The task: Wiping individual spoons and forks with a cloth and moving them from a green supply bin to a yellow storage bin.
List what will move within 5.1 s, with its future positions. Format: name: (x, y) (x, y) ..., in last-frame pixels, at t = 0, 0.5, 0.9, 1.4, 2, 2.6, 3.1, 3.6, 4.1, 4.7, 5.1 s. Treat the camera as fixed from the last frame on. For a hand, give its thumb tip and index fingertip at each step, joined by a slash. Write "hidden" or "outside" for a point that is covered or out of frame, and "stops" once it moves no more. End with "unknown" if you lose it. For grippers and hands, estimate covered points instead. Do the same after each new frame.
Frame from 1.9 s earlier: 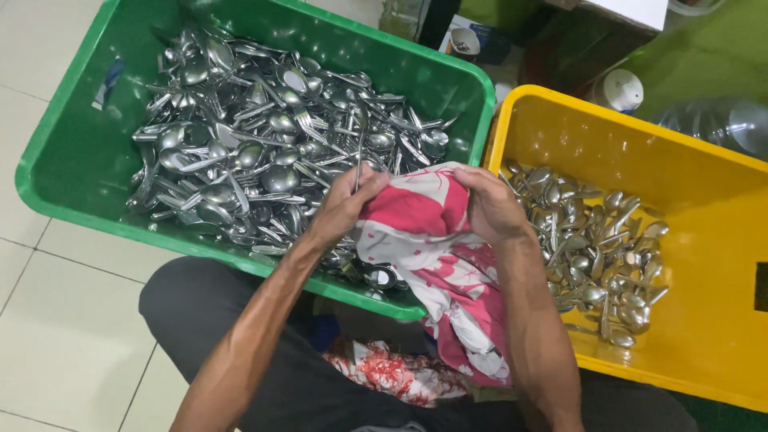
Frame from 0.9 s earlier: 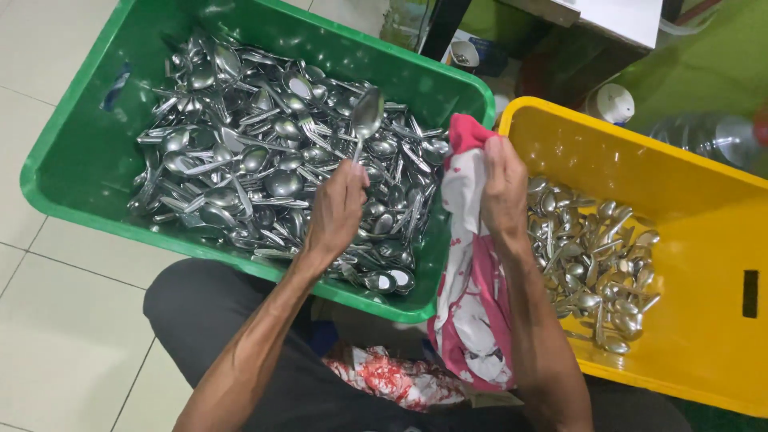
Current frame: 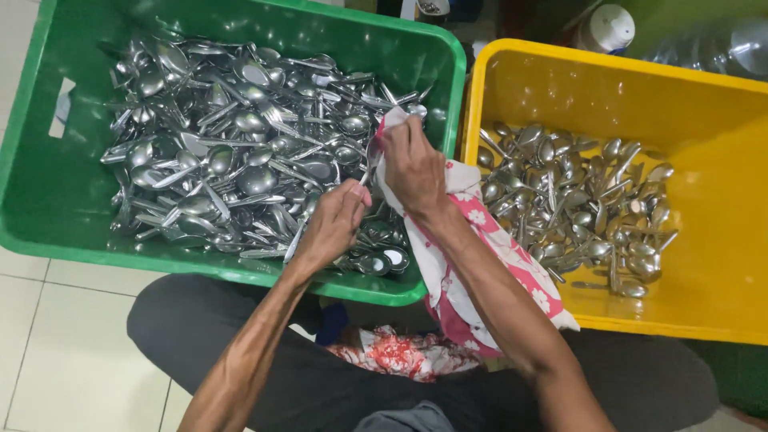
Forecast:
pink and white floral cloth: (470, 250) (469, 262) (469, 260) (457, 252) (453, 262) (447, 274) (442, 268) (454, 269) (445, 243) (435, 271) (435, 272)
steel spoon: (370, 172) (370, 180) (370, 185) (358, 145) (383, 142) (380, 172) (414, 161) (375, 157) (347, 274) (406, 175) (410, 161)
left hand: (352, 188)/(369, 208) (360, 194)/(368, 205) (363, 196)/(366, 208) (352, 177)/(364, 185) (356, 176)/(349, 184) (390, 191)/(390, 225) (396, 197)/(395, 233) (338, 165)/(365, 184) (343, 166)/(362, 184) (396, 206)/(399, 222) (388, 203)/(399, 221)
right hand: (384, 134)/(389, 135) (376, 171)/(371, 147) (381, 163)/(368, 150) (420, 146)/(406, 153) (379, 163)/(377, 157) (382, 168)/(387, 179) (438, 107)/(441, 124) (367, 197)/(365, 192) (342, 317)/(340, 313) (414, 138)/(417, 159) (424, 114)/(424, 130)

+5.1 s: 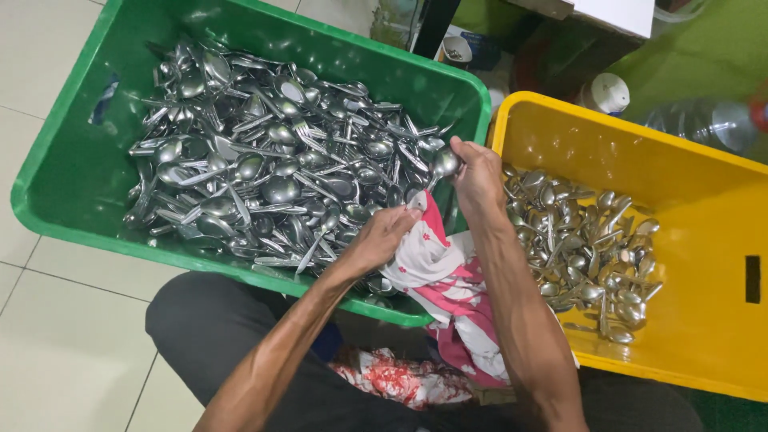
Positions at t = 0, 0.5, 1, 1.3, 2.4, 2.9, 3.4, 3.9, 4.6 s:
pink and white floral cloth: (450, 286) (452, 283) (461, 289) (472, 283) (482, 274) stops
steel spoon: (436, 178) (483, 181) (364, 154) (382, 166) (388, 150) (325, 132) (385, 140) hidden hidden
left hand: (411, 215)/(418, 233) (395, 207)/(409, 181) (369, 190)/(380, 215) (369, 184)/(385, 188) (372, 178)/(375, 194) (332, 152)/(339, 161) (389, 145)/(397, 136) (367, 156)/(374, 156) (313, 144)/(306, 148)
right hand: (453, 135)/(452, 150) (518, 110)/(514, 129) (381, 241)/(378, 190) (426, 165)/(426, 148) (416, 177)/(400, 171) (378, 208)/(380, 201) (372, 232)/(371, 226) (369, 233)/(369, 224) (395, 196)/(401, 187)

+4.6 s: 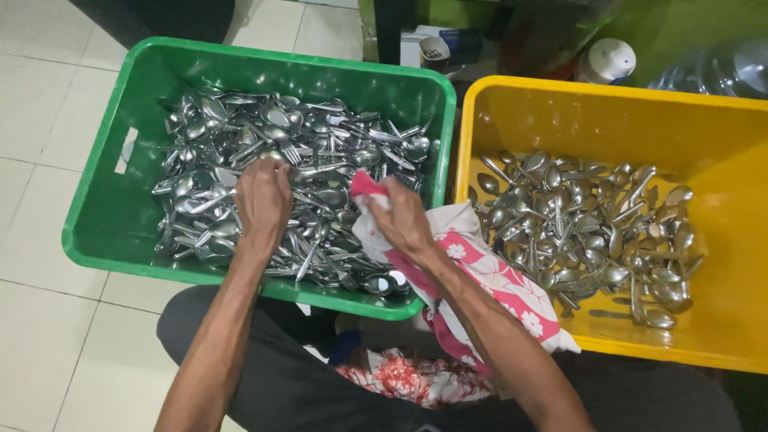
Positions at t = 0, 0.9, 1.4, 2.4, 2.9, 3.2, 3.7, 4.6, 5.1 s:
pink and white floral cloth: (466, 274) (450, 285) (445, 288) (441, 271) (444, 277) (435, 283) (440, 276) (456, 275) (465, 274)
steel spoon: (294, 164) (332, 189) (326, 190) (386, 133) (338, 197) (335, 202) (340, 175) (357, 186) (364, 190)
left hand: (289, 167)/(284, 171) (330, 191)/(330, 198) (314, 177)/(316, 183) (379, 257)/(383, 207) (325, 186)/(346, 194) (326, 191)/(349, 181) (333, 190)/(354, 193) (345, 201)/(358, 207) (353, 206)/(364, 212)
right hand: (369, 204)/(375, 194) (346, 220)/(360, 234) (361, 225)/(380, 238) (404, 166)/(394, 176) (358, 211)/(359, 221) (347, 209)/(335, 194) (381, 181)/(381, 172) (388, 169)/(384, 158) (383, 174)/(375, 164)

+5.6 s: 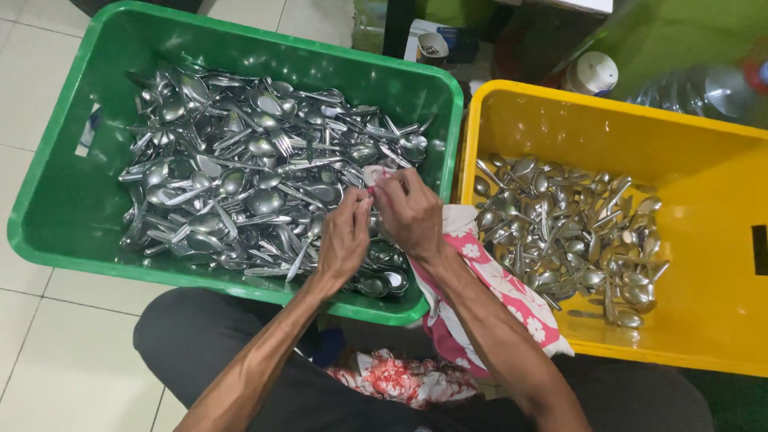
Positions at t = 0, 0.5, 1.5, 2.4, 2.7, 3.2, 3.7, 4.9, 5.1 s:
pink and white floral cloth: (480, 282) (461, 270) (462, 288) (477, 288) (476, 280) stops
steel spoon: (373, 192) (382, 186) (330, 189) (492, 159) hidden hidden hidden hidden hidden
steel spoon: hidden hidden hidden hidden hidden hidden (269, 146) (366, 206) (365, 206)
left hand: (366, 203)/(373, 206) (380, 209)/(383, 227) (324, 162)/(343, 165) (432, 142)/(442, 147) (286, 142)/(287, 140) (249, 163)/(243, 150) (283, 162)/(281, 152) (353, 217)/(365, 233) (352, 219)/(364, 234)
right hand: (374, 186)/(379, 182) (371, 174)/(376, 186) (348, 225)/(358, 236) (367, 222)/(368, 210) (368, 212)/(371, 213) (371, 217)/(375, 215) (370, 217)/(372, 214) (383, 175)/(383, 173) (369, 190)/(371, 186)

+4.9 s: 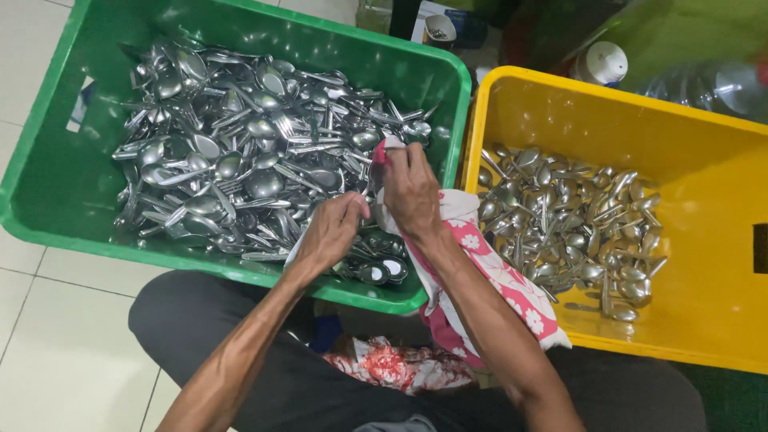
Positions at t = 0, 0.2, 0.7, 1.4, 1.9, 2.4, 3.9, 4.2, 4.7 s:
pink and white floral cloth: (478, 264) (475, 267) (472, 266) (475, 262) (467, 257) (463, 265) (454, 275) (447, 275) (438, 260)
steel spoon: (368, 192) (367, 193) (365, 179) (381, 187) (355, 156) (360, 156) (393, 181) (410, 174) (456, 139)
left hand: (354, 203)/(366, 220) (353, 206)/(365, 221) (348, 200)/(360, 209) (366, 207)/(370, 217) (344, 181)/(356, 190) (354, 182)/(364, 190) (390, 206)/(392, 220) (399, 209)/(402, 226) (376, 192)/(377, 195)
right hand: (387, 160)/(387, 158) (372, 175)/(374, 172) (410, 157)/(402, 144) (404, 149)/(396, 146) (422, 144)/(416, 142) (393, 170)/(386, 175) (391, 172)/(397, 194) (418, 137)/(425, 157) (477, 141)/(473, 141)

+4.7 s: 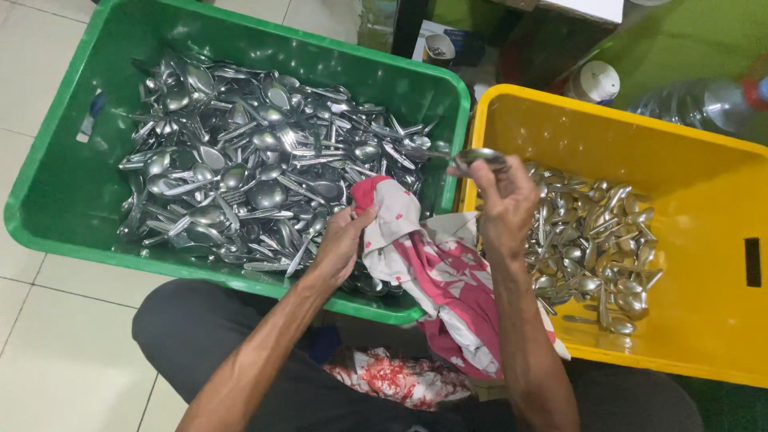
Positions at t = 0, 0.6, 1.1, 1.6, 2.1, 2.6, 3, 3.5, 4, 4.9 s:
pink and white floral cloth: (438, 274) (469, 282) (468, 276) (450, 302) (456, 294) (463, 285) (470, 273) stops
steel spoon: (456, 157) (382, 244) (386, 266) (418, 222) (360, 190) (366, 192) (379, 189) (381, 188) (363, 212) (441, 202)
left hand: (378, 207)/(378, 209) (388, 223)/(386, 236) (388, 219)/(381, 234) (385, 211)/(413, 215) (372, 200)/(397, 194) (368, 196)/(381, 211) (370, 216)/(376, 196) (382, 218)/(391, 190) (356, 176)/(377, 184) (465, 127)/(456, 96)
right hand: (477, 159)/(473, 160) (383, 262)/(384, 262) (386, 312)/(383, 309) (421, 197)/(436, 222) (386, 252)/(391, 195) (415, 196)/(421, 176) (448, 164)/(452, 156) (390, 186)/(397, 163) (385, 214)/(372, 218) (368, 249)/(376, 252)

